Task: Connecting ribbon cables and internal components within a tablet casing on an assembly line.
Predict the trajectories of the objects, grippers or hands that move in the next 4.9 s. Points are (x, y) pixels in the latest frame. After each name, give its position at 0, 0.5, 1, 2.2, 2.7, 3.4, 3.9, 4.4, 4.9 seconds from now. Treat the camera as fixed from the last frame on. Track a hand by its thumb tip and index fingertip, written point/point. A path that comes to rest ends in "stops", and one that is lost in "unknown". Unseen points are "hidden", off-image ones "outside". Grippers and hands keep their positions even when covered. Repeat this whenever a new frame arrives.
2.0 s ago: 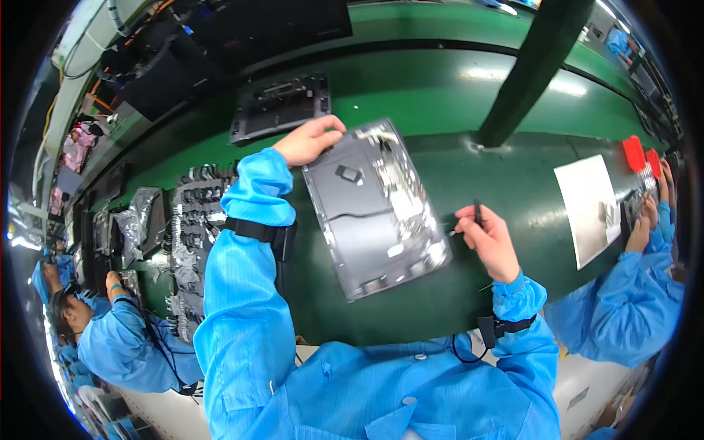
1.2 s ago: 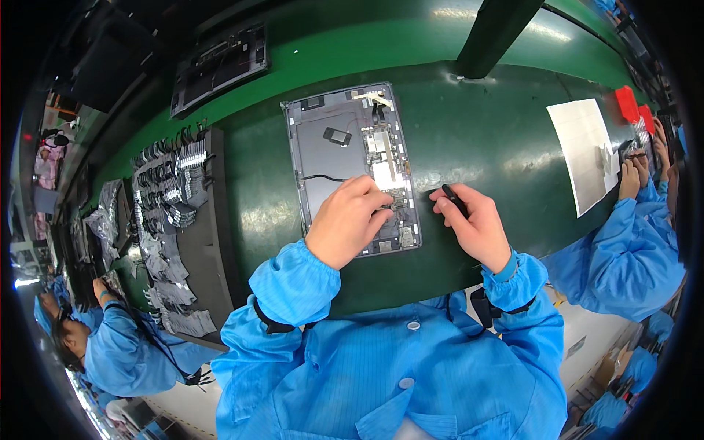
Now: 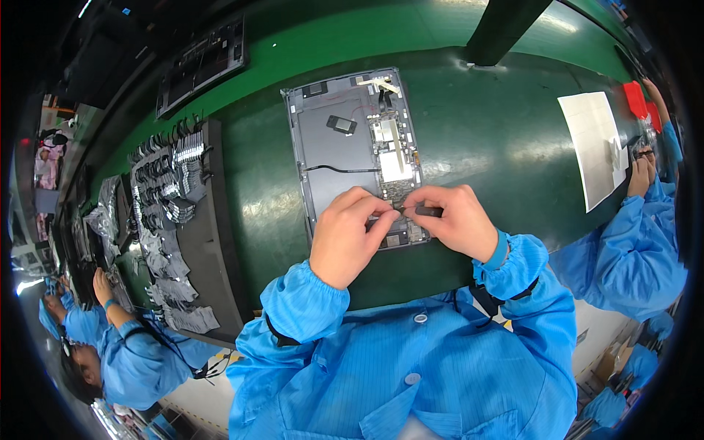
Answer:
black tweezers: (425, 211) (420, 215) (429, 216) (423, 226) (430, 223) (463, 207) (463, 205) (455, 193) (442, 205)
left hand: (389, 216)/(386, 209) (392, 223)/(396, 210) (393, 221)/(397, 208) (379, 250)/(399, 220) (378, 251)/(401, 216) (392, 238)/(412, 210) (402, 246)/(406, 215) (401, 248)/(398, 216) (404, 247)/(397, 218)
right hand: (416, 217)/(411, 205) (418, 221)/(409, 209) (419, 220)/(414, 207) (424, 225)/(415, 211) (421, 216)/(417, 207) (448, 206)/(446, 196) (451, 205)/(448, 192) (451, 202)/(446, 183) (432, 221)/(418, 210)

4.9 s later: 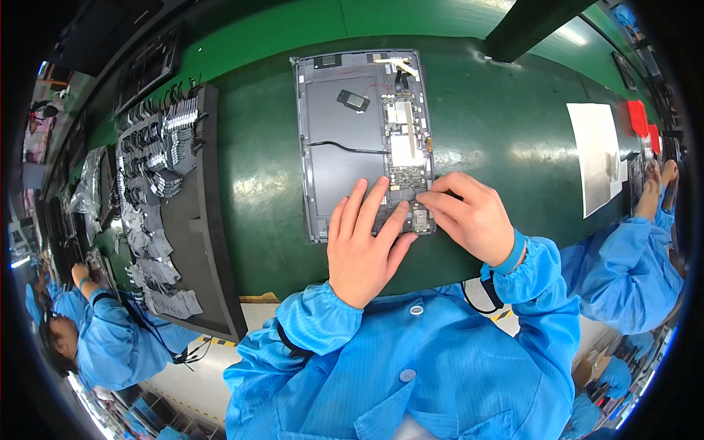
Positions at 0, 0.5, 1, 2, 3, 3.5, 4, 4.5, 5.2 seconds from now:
black tweezers: (451, 196) (488, 214) (451, 191) (474, 178) (480, 177) (457, 212) (431, 109) (459, 103) (456, 102)
gray ribbon cable: hidden hidden hidden hidden (173, 216) (420, 212) (362, 108) (389, 76) (391, 69)
left hand: (407, 236)/(403, 206) (405, 236)/(402, 206) (410, 240)/(403, 205) (269, 223)/(259, 209) (160, 228)/(174, 226) (412, 222)/(412, 208) (359, 100)/(349, 85) (390, 73)/(384, 62) (403, 110)/(402, 98)
right hand: (438, 212)/(427, 198) (423, 226)/(424, 216) (440, 208)/(431, 198) (453, 183)/(455, 183) (463, 176)/(466, 175) (431, 221)/(434, 207) (418, 108)/(430, 97) (446, 101)/(445, 106) (445, 96)/(446, 96)

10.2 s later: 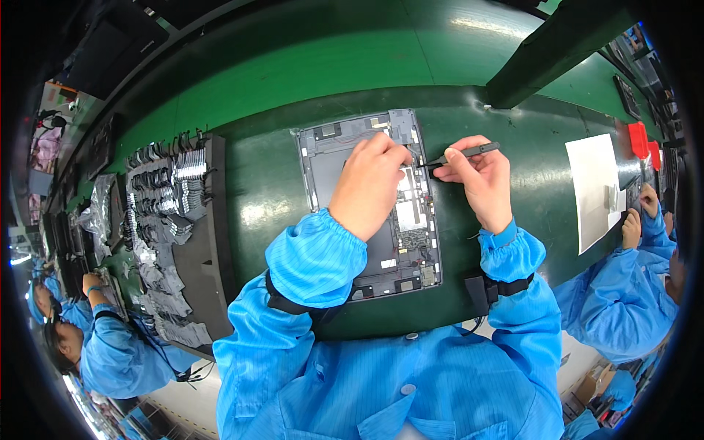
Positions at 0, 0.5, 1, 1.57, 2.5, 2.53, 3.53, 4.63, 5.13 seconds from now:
black tweezers: (459, 155) (461, 157) (460, 159) (460, 161) (460, 160) (460, 160) (448, 175) hidden (448, 193)
left hand: (400, 173)/(407, 160) (403, 179)/(416, 163) (402, 179)/(414, 163) (403, 177)/(414, 164) (404, 175)/(416, 164) (404, 175)/(415, 164) (408, 176)/(418, 160) (404, 172)/(414, 159) (317, 212)/(304, 205)
right hand: (449, 150)/(450, 149) (454, 151)/(454, 151) (449, 154)/(449, 153) (450, 156)/(450, 156) (450, 154)/(452, 156) (450, 153)/(452, 155) (447, 183)/(443, 170) (435, 180)/(429, 171) (435, 200)/(435, 190)

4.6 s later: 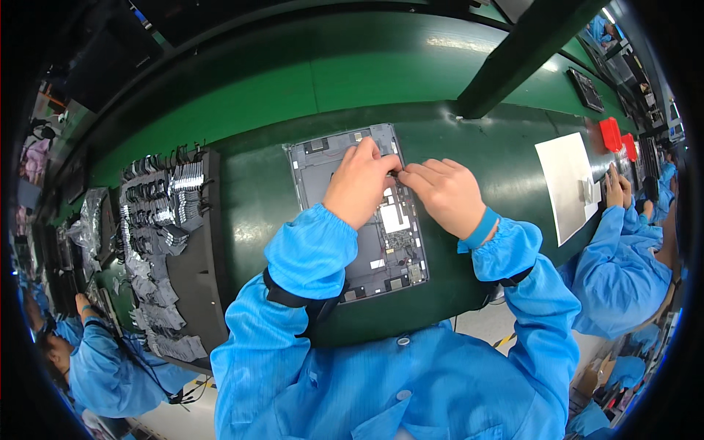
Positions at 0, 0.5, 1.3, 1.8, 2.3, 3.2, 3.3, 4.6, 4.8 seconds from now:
gray tablet casing with circuit board: (357, 213) (355, 216) (259, 68) (191, 121) stops
black tweezers: hidden (428, 199) (427, 207) (363, 147) (356, 149) (388, 184) (392, 185) (400, 189) (403, 197)
left hand: (387, 183)/(396, 170) (309, 222)/(296, 217) (254, 73)/(263, 76) (367, 150)/(368, 138) (365, 151)/(373, 152) (340, 300)/(338, 287) (343, 295)/(341, 282) (325, 312)/(313, 294) (332, 289)/(322, 269)
right hand: (416, 187)/(409, 179) (417, 205)/(416, 198) (416, 215)/(410, 209) (362, 156)/(355, 151) (359, 162)/(351, 152) (392, 198)/(385, 190) (391, 198)/(384, 189) (397, 203)/(392, 194) (396, 207)/(392, 197)

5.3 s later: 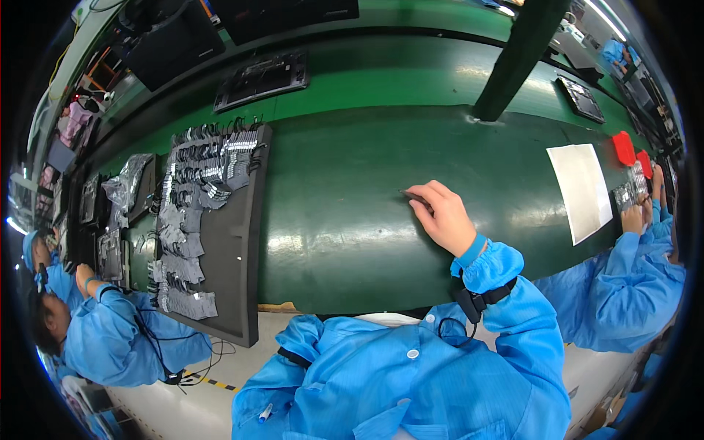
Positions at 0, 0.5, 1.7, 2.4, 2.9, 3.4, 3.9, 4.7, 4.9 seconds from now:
black tweezers: (418, 199) (410, 202) (405, 203) (403, 204) (424, 197) stops
white tissue: hidden hidden hidden hidden hidden (304, 329) (312, 332) (320, 319) (340, 317)
left hand: (359, 267)/(354, 245) (345, 295)/(341, 275) (339, 310)/(338, 291) (331, 298)/(331, 280) (328, 320)/(323, 310) (318, 329)/(314, 320) (312, 330)/(303, 325) (321, 331)/(318, 324) (322, 332)/(319, 325)
right hand: (415, 203)/(411, 194) (417, 204)/(412, 192) (414, 208)/(411, 202) (413, 213)/(409, 207) (370, 313)/(356, 310) (314, 324)/(305, 316) (322, 331)/(322, 328) (347, 290)/(347, 289) (363, 298)/(365, 300)

